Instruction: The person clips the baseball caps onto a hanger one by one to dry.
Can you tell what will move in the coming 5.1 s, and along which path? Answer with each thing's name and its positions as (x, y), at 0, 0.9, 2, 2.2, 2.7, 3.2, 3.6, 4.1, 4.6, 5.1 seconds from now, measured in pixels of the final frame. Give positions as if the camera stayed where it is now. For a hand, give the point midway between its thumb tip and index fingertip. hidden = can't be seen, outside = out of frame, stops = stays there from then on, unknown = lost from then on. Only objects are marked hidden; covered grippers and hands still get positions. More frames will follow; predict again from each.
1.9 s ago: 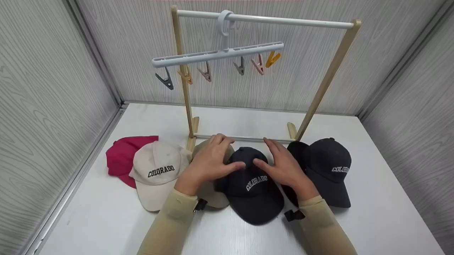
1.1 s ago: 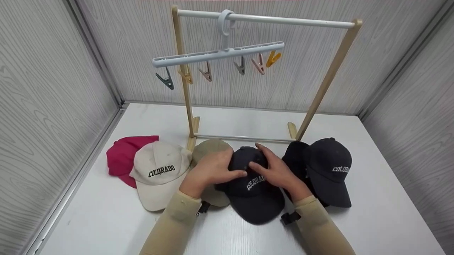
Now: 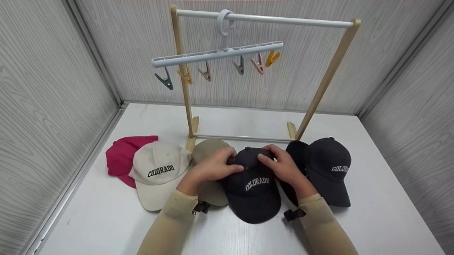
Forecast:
navy COLORADO baseball cap: (252, 184) (249, 175) (251, 154) (251, 152) (251, 145) (254, 136) (255, 130) (255, 121) (252, 116) (251, 112)
left hand: (236, 162) (236, 148) (241, 124) (241, 122) (240, 115) (244, 106) (245, 100) (247, 92) (245, 87) (244, 82)
right hand: (256, 150) (262, 149) (264, 130) (263, 127) (262, 119) (265, 110) (266, 105) (266, 99) (265, 95) (263, 91)

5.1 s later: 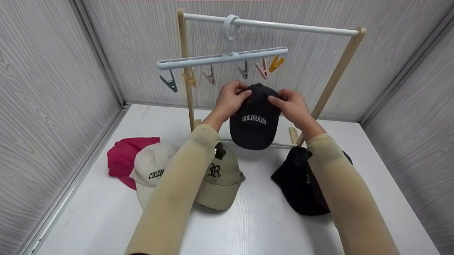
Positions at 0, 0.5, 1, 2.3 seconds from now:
right hand: (267, 95) (267, 94) (267, 91) (272, 57)

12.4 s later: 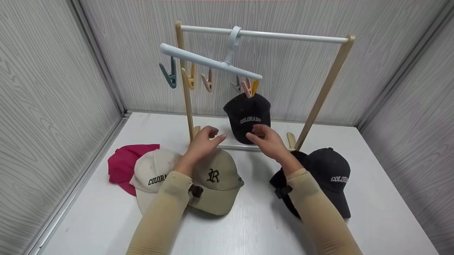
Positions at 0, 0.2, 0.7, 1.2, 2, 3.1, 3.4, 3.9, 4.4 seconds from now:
left hand: (218, 130) (218, 131) (216, 135) (215, 138) (214, 146) (215, 147) (216, 148) (218, 148) (220, 145)
right hand: (248, 127) (245, 130) (237, 139) (231, 145) (225, 155) (222, 159) (223, 161) (226, 157) (229, 153)

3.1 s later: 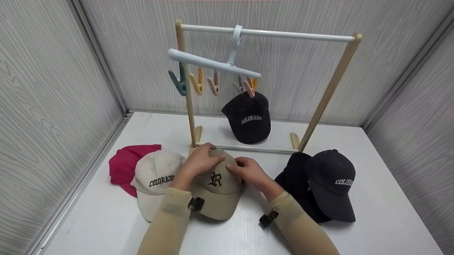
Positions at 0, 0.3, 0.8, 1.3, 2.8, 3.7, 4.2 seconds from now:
khaki baseball cap with R logo: (218, 184) (218, 184) (221, 185) (224, 181) (238, 163) (240, 152) (242, 144)
left hand: (217, 148) (217, 149) (220, 149) (222, 146) (227, 139) (230, 126) (232, 118)
right hand: (224, 161) (225, 162) (228, 159) (231, 154) (245, 143) (248, 130) (250, 122)

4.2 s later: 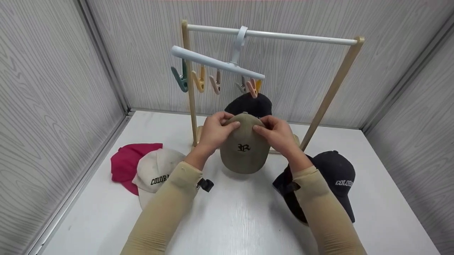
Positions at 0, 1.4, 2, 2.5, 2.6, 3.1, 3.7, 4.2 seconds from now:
khaki baseball cap with R logo: (244, 144) (248, 131) (248, 129) (247, 130) stops
left hand: (234, 117) (240, 104) stops
right hand: (252, 122) (256, 110) (257, 108) (256, 104) (256, 101) (251, 86) (245, 84) (245, 83)

